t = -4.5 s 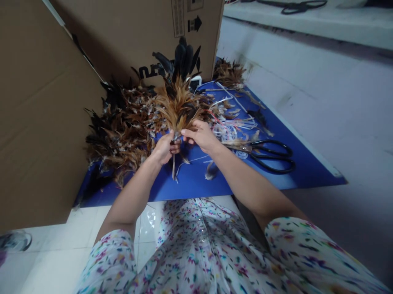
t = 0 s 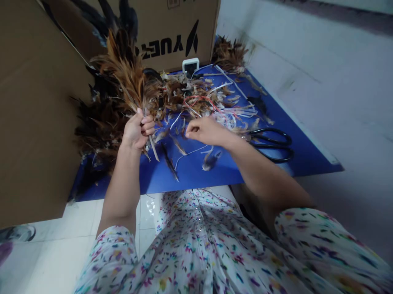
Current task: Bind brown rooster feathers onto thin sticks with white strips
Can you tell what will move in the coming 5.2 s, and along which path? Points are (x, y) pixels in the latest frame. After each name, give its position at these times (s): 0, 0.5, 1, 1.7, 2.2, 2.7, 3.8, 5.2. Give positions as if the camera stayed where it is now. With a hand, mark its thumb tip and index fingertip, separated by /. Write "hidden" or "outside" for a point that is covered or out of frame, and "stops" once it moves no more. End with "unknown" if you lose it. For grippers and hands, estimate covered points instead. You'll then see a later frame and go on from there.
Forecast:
brown and black feather bundle on a stick: (128, 78) (113, 76) (110, 73) (118, 77) (148, 88) (162, 92) (175, 91) (158, 89)
small brown feather: hidden hidden hidden (163, 126) (172, 109) (171, 115) (172, 117) hidden
left hand: (143, 106)/(146, 114) (124, 105)/(131, 110) (123, 102)/(129, 109) (133, 104)/(136, 112) (155, 114)/(153, 122) (166, 120)/(162, 126) (170, 120)/(169, 129) (164, 116)/(160, 126)
right hand: (188, 135)/(187, 136) (169, 172)/(168, 165) (156, 136)/(154, 139) (167, 125)/(162, 123) (176, 112)/(177, 114) (176, 114)/(170, 114) (173, 116)/(168, 119) (205, 145)/(197, 142)

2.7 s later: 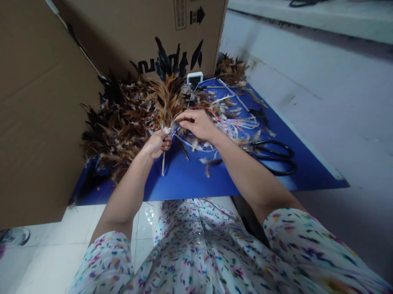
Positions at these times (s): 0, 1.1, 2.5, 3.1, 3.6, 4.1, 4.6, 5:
brown and black feather bundle on a stick: (168, 102) (180, 102) (164, 100) (156, 98) (157, 97) (161, 98) (163, 97) (167, 97)
left hand: (169, 129)/(166, 134) (173, 129)/(173, 138) (168, 124)/(164, 134) (162, 123)/(160, 132) (164, 122)/(160, 132) (168, 123)/(162, 133) (167, 124)/(163, 135) (171, 126)/(164, 138)
right hand: (180, 123)/(174, 124) (177, 125)/(172, 127) (207, 154)/(200, 151) (204, 154)/(199, 156) (214, 132)/(209, 133) (215, 116)/(220, 119) (220, 117)/(221, 119) (236, 104)/(234, 103)

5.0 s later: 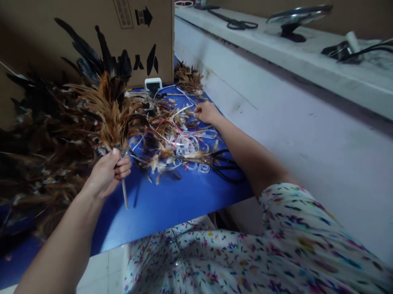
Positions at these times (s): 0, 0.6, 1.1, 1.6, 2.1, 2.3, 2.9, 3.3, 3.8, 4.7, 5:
brown and black feather bundle on a stick: (111, 113) (101, 112) (107, 110) (105, 112) (109, 113) (109, 113) (111, 114) (111, 115) (113, 115) (108, 115) (107, 115)
tangle of white and red strips: (184, 139) (184, 139) (184, 139) (184, 139) (184, 139) (184, 139) (184, 139) (182, 130) (184, 131) (180, 135) (180, 135)
right hand: (195, 115)/(194, 113) (185, 114)/(186, 114) (190, 116)/(185, 116) (207, 163)/(203, 154) (210, 159)/(204, 157) (208, 156)/(202, 155) (191, 135)/(191, 126) (187, 123)/(182, 118) (165, 138)/(170, 135) (157, 148)/(158, 147) (155, 141)/(156, 142)

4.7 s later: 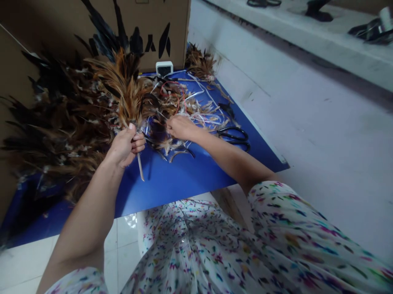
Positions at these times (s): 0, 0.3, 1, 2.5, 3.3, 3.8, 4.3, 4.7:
brown and black feather bundle on a stick: (128, 91) (128, 91) (131, 95) (130, 95) (132, 96) stops
right hand: (169, 131)/(169, 130) (168, 123)/(169, 124) (185, 120)/(179, 118) (172, 143)/(171, 147) (197, 115)/(198, 117) (198, 111)/(195, 110) (206, 91)/(203, 99) (221, 82)/(208, 89)

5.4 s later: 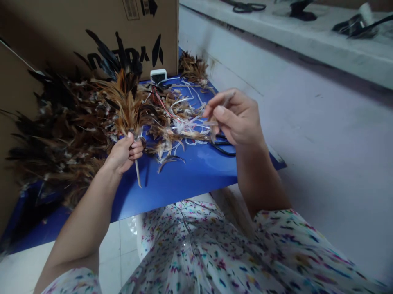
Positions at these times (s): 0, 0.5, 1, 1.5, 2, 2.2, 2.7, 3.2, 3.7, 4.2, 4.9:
tangle of white and red strips: (184, 122) (184, 122) (184, 124) (177, 127) (176, 133) (176, 133) (170, 129) (177, 134) (177, 126) (181, 125) (180, 128)
right hand: (215, 106)/(207, 106) (211, 170)/(203, 167) (181, 129)/(186, 131) (176, 113)/(181, 115) (161, 156)/(157, 158) (160, 167)/(157, 170) (163, 151)/(159, 145) (174, 126)/(178, 128) (183, 107)/(183, 111) (173, 94)/(172, 98) (178, 92)/(183, 98)

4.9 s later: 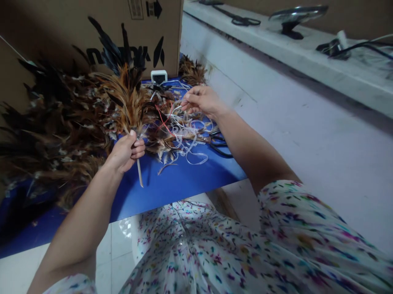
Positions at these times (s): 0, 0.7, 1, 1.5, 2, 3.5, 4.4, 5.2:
brown and black feather bundle on a stick: (130, 101) (128, 101) (130, 102) (130, 103) (129, 101) (118, 95) (111, 94) (110, 94)
tangle of white and red strips: (184, 128) (181, 129) (180, 129) (180, 130) (180, 130) (180, 130) (176, 119) (176, 124)
left hand: (138, 127)/(132, 141) (137, 129)/(133, 141) (138, 130)/(133, 143) (140, 131)/(134, 143) (138, 131)/(133, 142) (126, 127)/(124, 136) (125, 128)/(122, 136) (119, 124)/(121, 135)
right hand: (180, 93)/(186, 99) (196, 104)/(191, 104) (180, 103)/(185, 104) (183, 101)/(187, 103) (194, 107)/(194, 106) (208, 129)/(203, 126) (182, 109)/(183, 101) (188, 144)/(184, 135)

